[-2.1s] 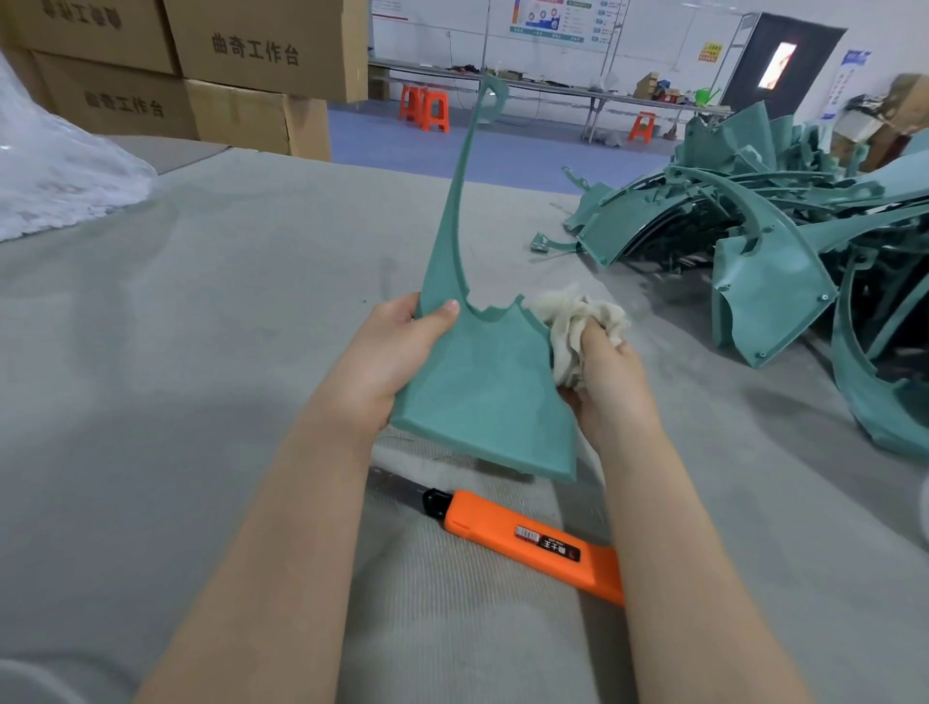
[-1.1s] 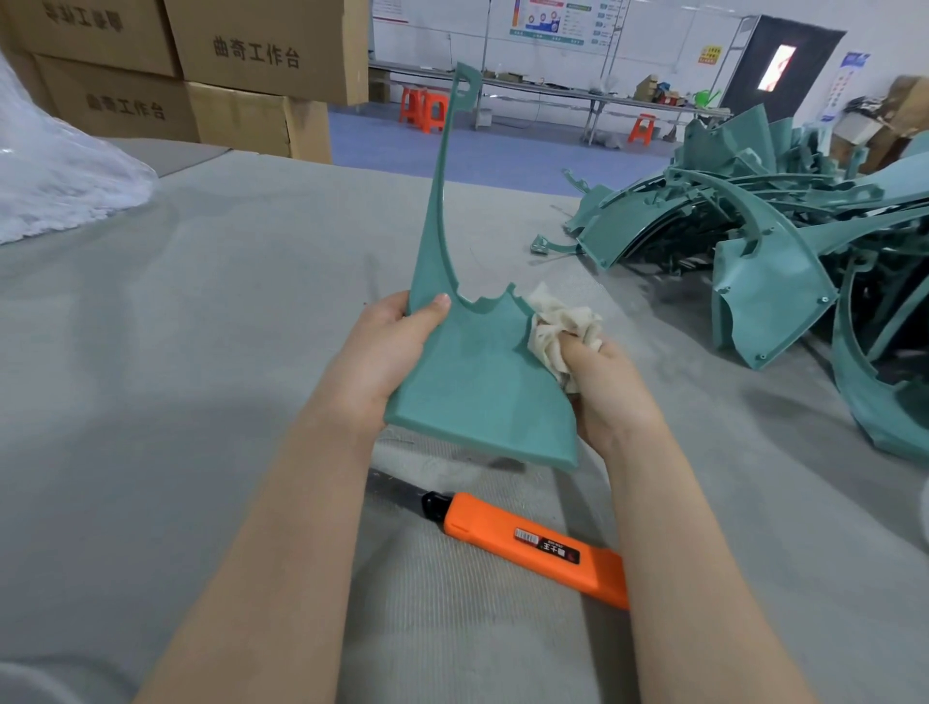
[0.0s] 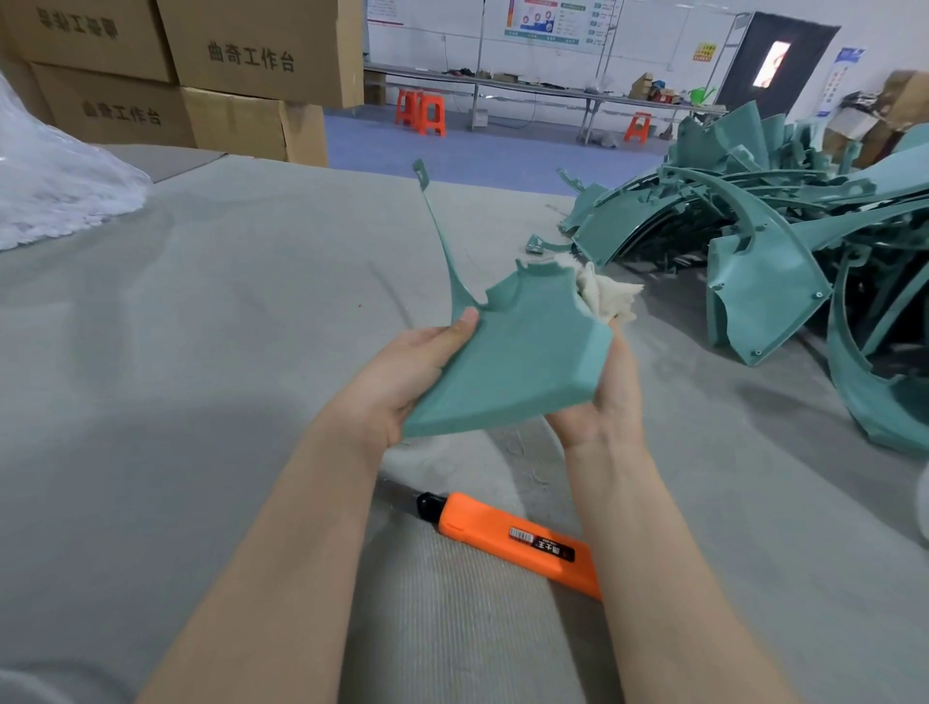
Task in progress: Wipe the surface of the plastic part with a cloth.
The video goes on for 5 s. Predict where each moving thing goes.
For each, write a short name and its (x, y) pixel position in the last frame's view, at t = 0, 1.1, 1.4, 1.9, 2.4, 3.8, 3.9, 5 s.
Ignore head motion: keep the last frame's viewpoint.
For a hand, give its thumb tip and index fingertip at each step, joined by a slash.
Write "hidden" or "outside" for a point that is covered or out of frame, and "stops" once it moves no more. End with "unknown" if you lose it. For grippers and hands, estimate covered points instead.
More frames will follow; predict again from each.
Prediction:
green curved plastic part: (515, 345) (465, 374) (465, 381) (437, 348) (474, 344) (472, 375) (488, 377) (456, 287)
off-white cloth: (605, 295) (544, 331) (540, 360) (537, 338) (557, 332) (496, 329) (517, 317) (477, 335)
left hand: (477, 316)/(499, 352) (424, 293)/(426, 340) (422, 291)/(413, 334) (369, 290)/(360, 317) (449, 306)/(440, 304) (463, 291)/(501, 313) (486, 293)/(519, 315) (406, 251)/(442, 273)
right hand: (568, 289)/(560, 279) (517, 336)/(506, 323) (516, 337)/(511, 334) (527, 338)/(506, 340) (538, 328)/(522, 342) (497, 335)/(492, 328) (515, 327)/(509, 311) (468, 328)/(484, 336)

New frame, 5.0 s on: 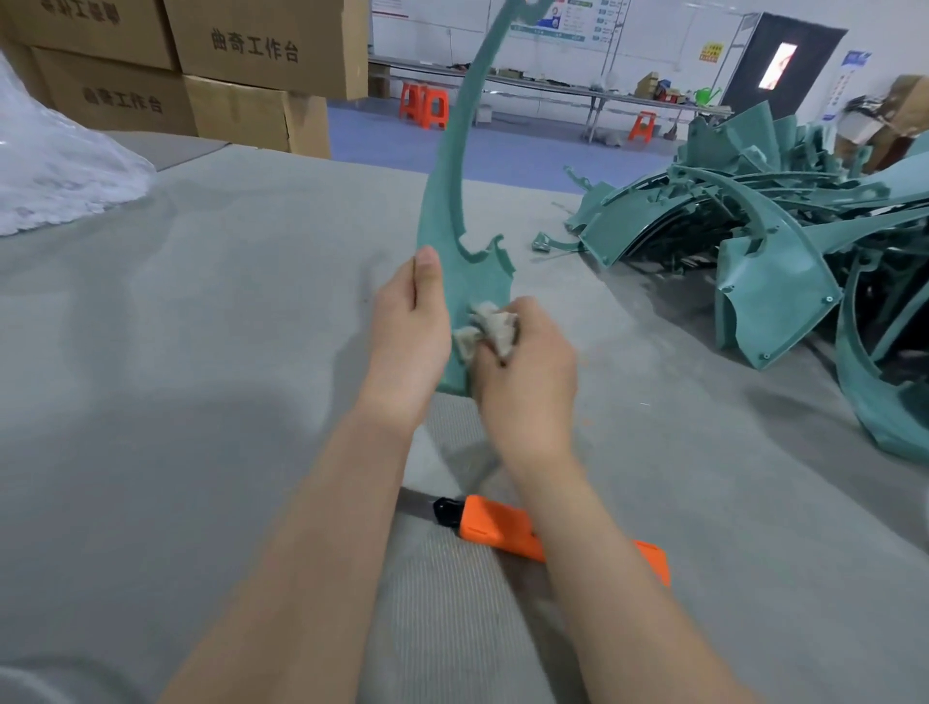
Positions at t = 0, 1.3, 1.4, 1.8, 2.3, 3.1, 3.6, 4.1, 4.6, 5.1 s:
green curved plastic part: (467, 283) (495, 276) (485, 266) (436, 249) (425, 243) (504, 245) (515, 259) (479, 246) (497, 249) (490, 270)
off-white cloth: (488, 332) (553, 332) (530, 336) (474, 372) (490, 399) (517, 327) (562, 324) (582, 306) (555, 316) (606, 316)
left hand: (417, 245)/(454, 269) (465, 280)/(495, 271) (459, 278)/(489, 266) (408, 261)/(435, 252) (431, 272)/(431, 250) (484, 285)/(500, 272) (501, 292)/(506, 269) (466, 274)/(468, 253) (486, 280)/(494, 261) (470, 285)/(474, 265)
right hand: (478, 326)/(495, 334) (546, 316)/(531, 309) (525, 313)/(502, 315) (464, 339)/(465, 367) (476, 403)/(472, 381) (513, 303)/(556, 294) (580, 301)/(574, 303) (589, 296)/(575, 277) (540, 309)/(519, 299) (601, 331)/(596, 320)

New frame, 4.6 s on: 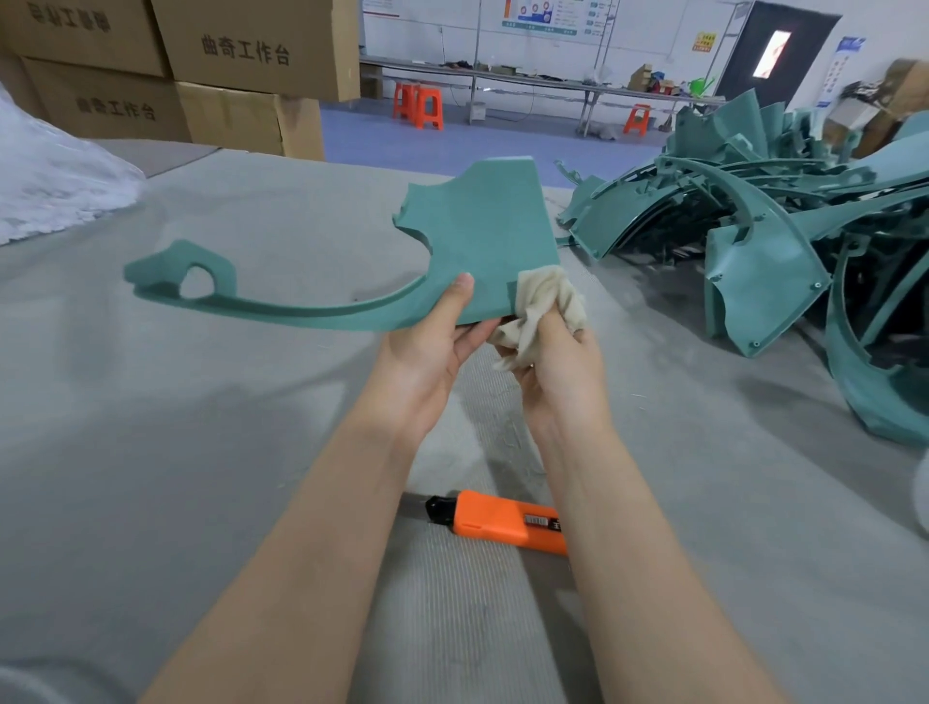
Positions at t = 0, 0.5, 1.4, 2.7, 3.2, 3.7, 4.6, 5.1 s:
green curved plastic part: (479, 244) (474, 265) (496, 288) (493, 327) (460, 326) (468, 322) (483, 362) (481, 370)
off-white cloth: (540, 309) (592, 308) (584, 306) (617, 322) (577, 331) (592, 339) (575, 308) (580, 301)
left hand: (469, 275)/(476, 256) (454, 281)/(457, 260) (471, 311)/(482, 291) (467, 308)/(475, 291) (434, 293)/(442, 279) (430, 288)/(443, 279) (451, 321)/(468, 324) (457, 331)/(479, 335)
right hand: (525, 302)/(504, 293) (587, 323)/(581, 311) (556, 299)/(539, 298) (591, 302)/(578, 321) (554, 317)/(543, 328) (581, 327)/(558, 329) (533, 322)/(522, 327) (545, 310)/(521, 320)

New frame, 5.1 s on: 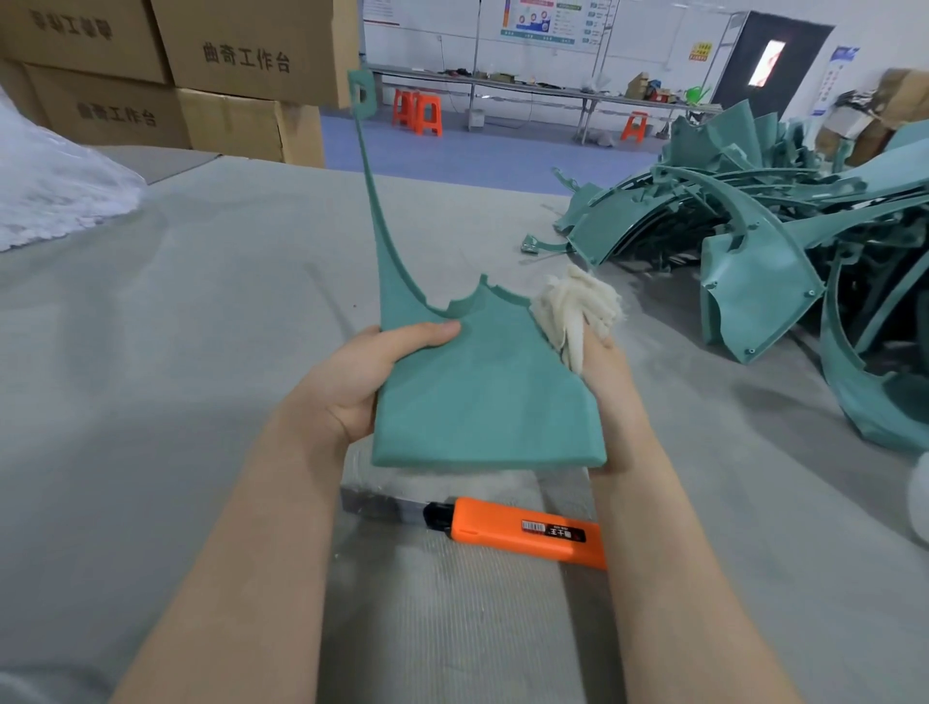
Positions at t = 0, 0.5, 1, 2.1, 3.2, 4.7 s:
green curved plastic part: (479, 377) (502, 384) (403, 305) (472, 319) (481, 324) (428, 308)
off-white cloth: (576, 309) (589, 310) (551, 327) (598, 268) (509, 280) (495, 308)
left hand: (455, 339)/(476, 342) (476, 338)/(497, 350) (459, 352)/(483, 358) (430, 271)/(451, 265) (409, 257)/(502, 265) (311, 269)/(396, 250)
right hand: (542, 317)/(519, 328) (549, 318)/(520, 324) (546, 309)/(553, 314) (646, 265)/(612, 280) (544, 301)/(531, 247) (524, 331)/(504, 284)

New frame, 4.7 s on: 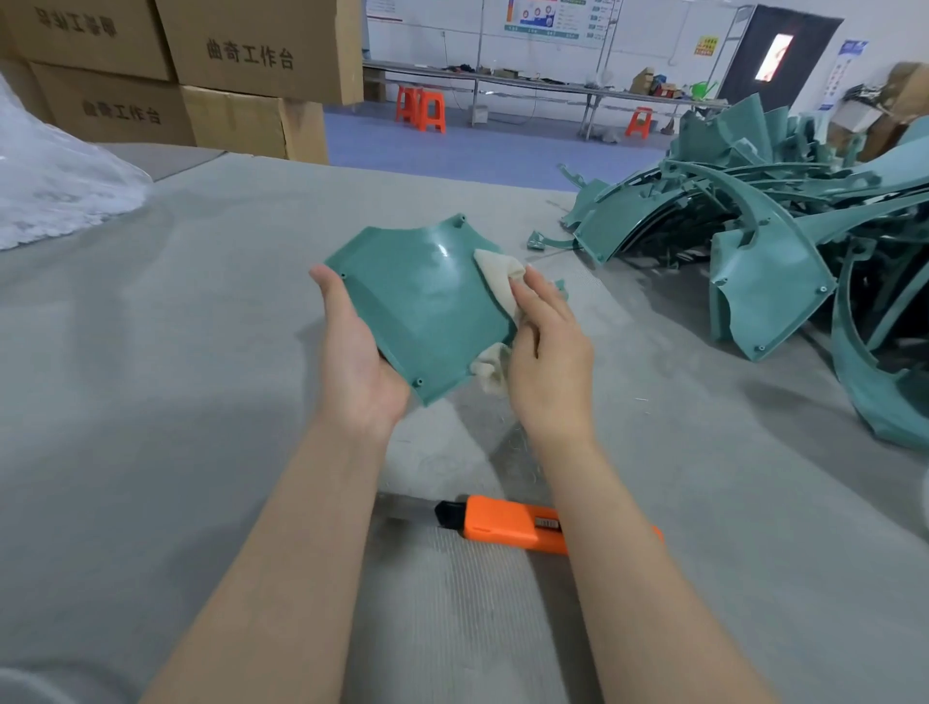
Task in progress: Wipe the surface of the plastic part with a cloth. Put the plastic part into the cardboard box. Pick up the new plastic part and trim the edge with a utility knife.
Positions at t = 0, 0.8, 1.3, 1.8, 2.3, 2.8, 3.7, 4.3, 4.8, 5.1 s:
green curved plastic part: (436, 305) (457, 305) (420, 275) outside hidden hidden hidden hidden hidden hidden
off-white cloth: (502, 305) (569, 342) (638, 362) (143, 400) outside outside (493, 357) (719, 394) (707, 386) (707, 386)
green curved plastic part: (768, 279) (768, 279) (768, 279) (768, 279) (768, 279) (768, 279) (768, 279) (768, 279) (762, 261) (720, 214)
left hand: (318, 265)/(403, 246) (440, 274)/(449, 258) (368, 239)/(397, 233) outside unknown
right hand: (532, 328)/(512, 280) (573, 321)/(583, 300) (624, 363)/(649, 347) (52, 263)/(25, 290) unknown

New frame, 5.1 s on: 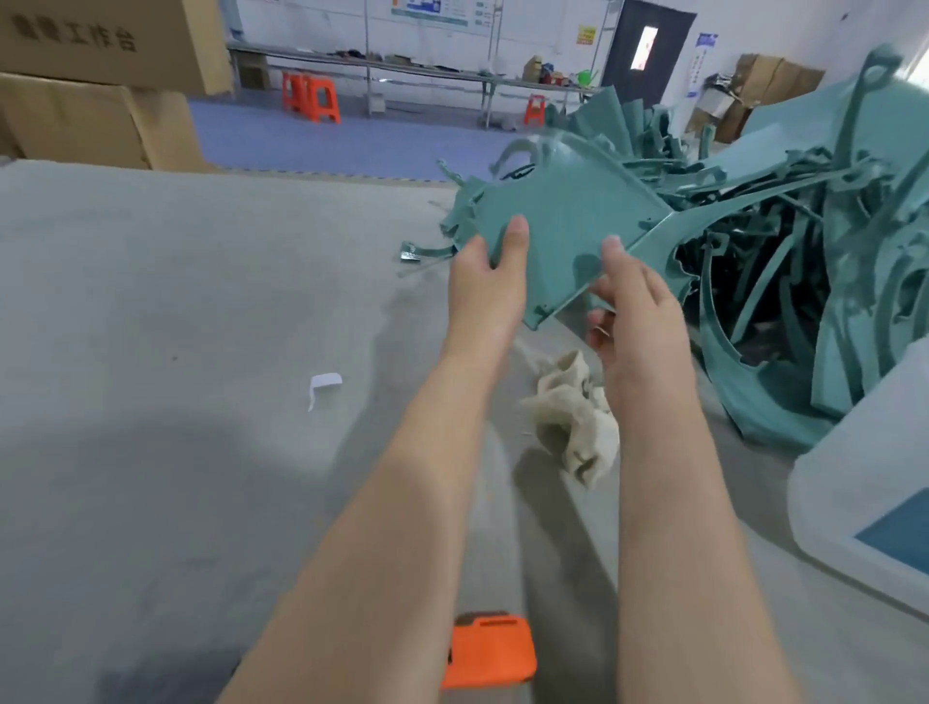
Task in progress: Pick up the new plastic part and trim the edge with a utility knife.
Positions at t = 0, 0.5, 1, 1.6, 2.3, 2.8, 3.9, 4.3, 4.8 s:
green curved plastic part: (569, 225) (321, 314) (163, 380) (125, 378) (230, 377) (218, 378) (224, 391) (101, 228) (275, 391)
orange utility knife: (457, 656) (457, 656) (457, 656) (377, 649) (466, 434) (496, 467) (450, 444) (430, 481) (399, 462)
left hand: (516, 220)/(529, 238) (193, 343)/(291, 327) (215, 370)/(219, 362) (181, 358)/(191, 348) (236, 385)/(253, 369) (215, 396)/(241, 373) (288, 394)/(294, 360) (172, 298)/(234, 288) (266, 390)/(248, 396)
right hand: (602, 244)/(592, 262) (369, 380)/(365, 362) (266, 633)/(338, 554) outside/(245, 661) (421, 420)/(427, 396) (443, 395)/(462, 434) (372, 353)/(379, 383) (305, 370)/(311, 439) (363, 391)/(369, 407)

